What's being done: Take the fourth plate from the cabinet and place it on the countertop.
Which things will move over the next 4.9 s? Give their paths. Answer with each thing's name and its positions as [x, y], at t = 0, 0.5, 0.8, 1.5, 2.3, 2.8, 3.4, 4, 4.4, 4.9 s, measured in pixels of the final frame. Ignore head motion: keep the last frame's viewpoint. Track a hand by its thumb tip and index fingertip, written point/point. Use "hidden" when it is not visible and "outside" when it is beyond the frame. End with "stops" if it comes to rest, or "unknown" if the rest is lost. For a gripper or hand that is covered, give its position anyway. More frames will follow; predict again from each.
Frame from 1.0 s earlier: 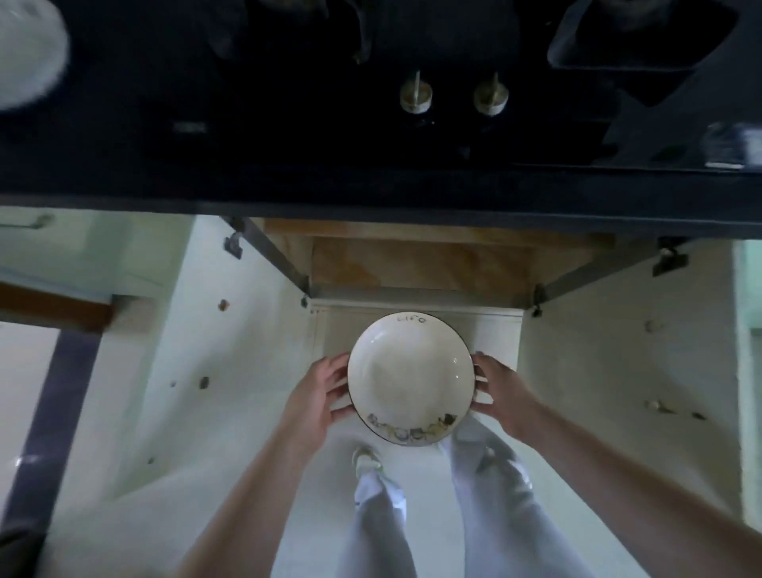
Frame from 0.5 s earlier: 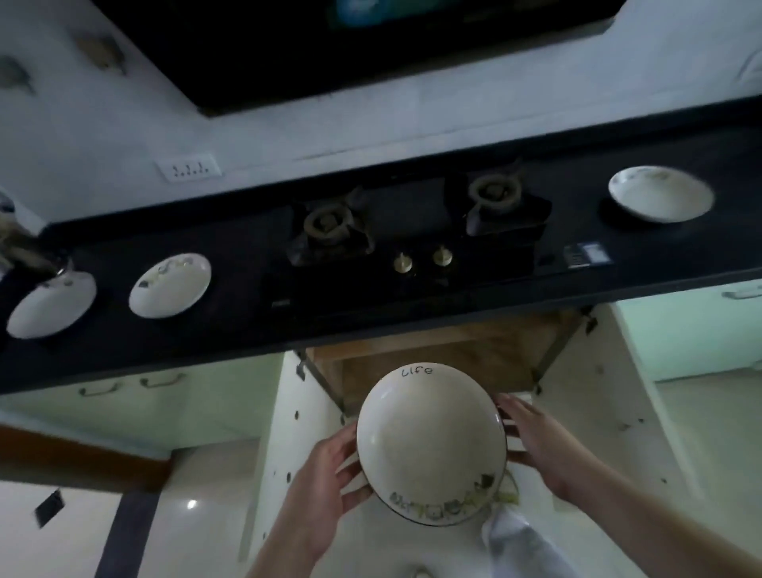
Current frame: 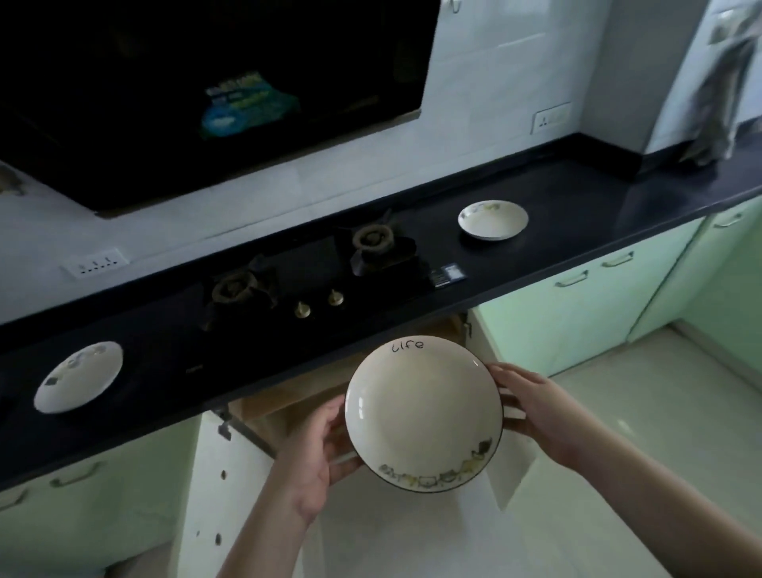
white plate with cartoon cats and Life lettering: [424, 414] [734, 411] [746, 359] outside [671, 189] [606, 175] [593, 185] [582, 192] stops
left hand: [337, 400]/[355, 394] [610, 365]/[631, 359] [635, 318]/[650, 309] [684, 226]/[697, 223] [617, 192]/[613, 183] [566, 180]/[562, 170] [565, 192]/[551, 188] [559, 197]/[543, 194] [560, 198]/[545, 195] [560, 192]/[542, 192]
right hand: [491, 368]/[476, 370] outside outside outside [722, 181]/[712, 167] [641, 166]/[631, 160] [619, 172]/[611, 166] [605, 180]/[596, 176] [605, 180]/[597, 178] [619, 176]/[615, 177]

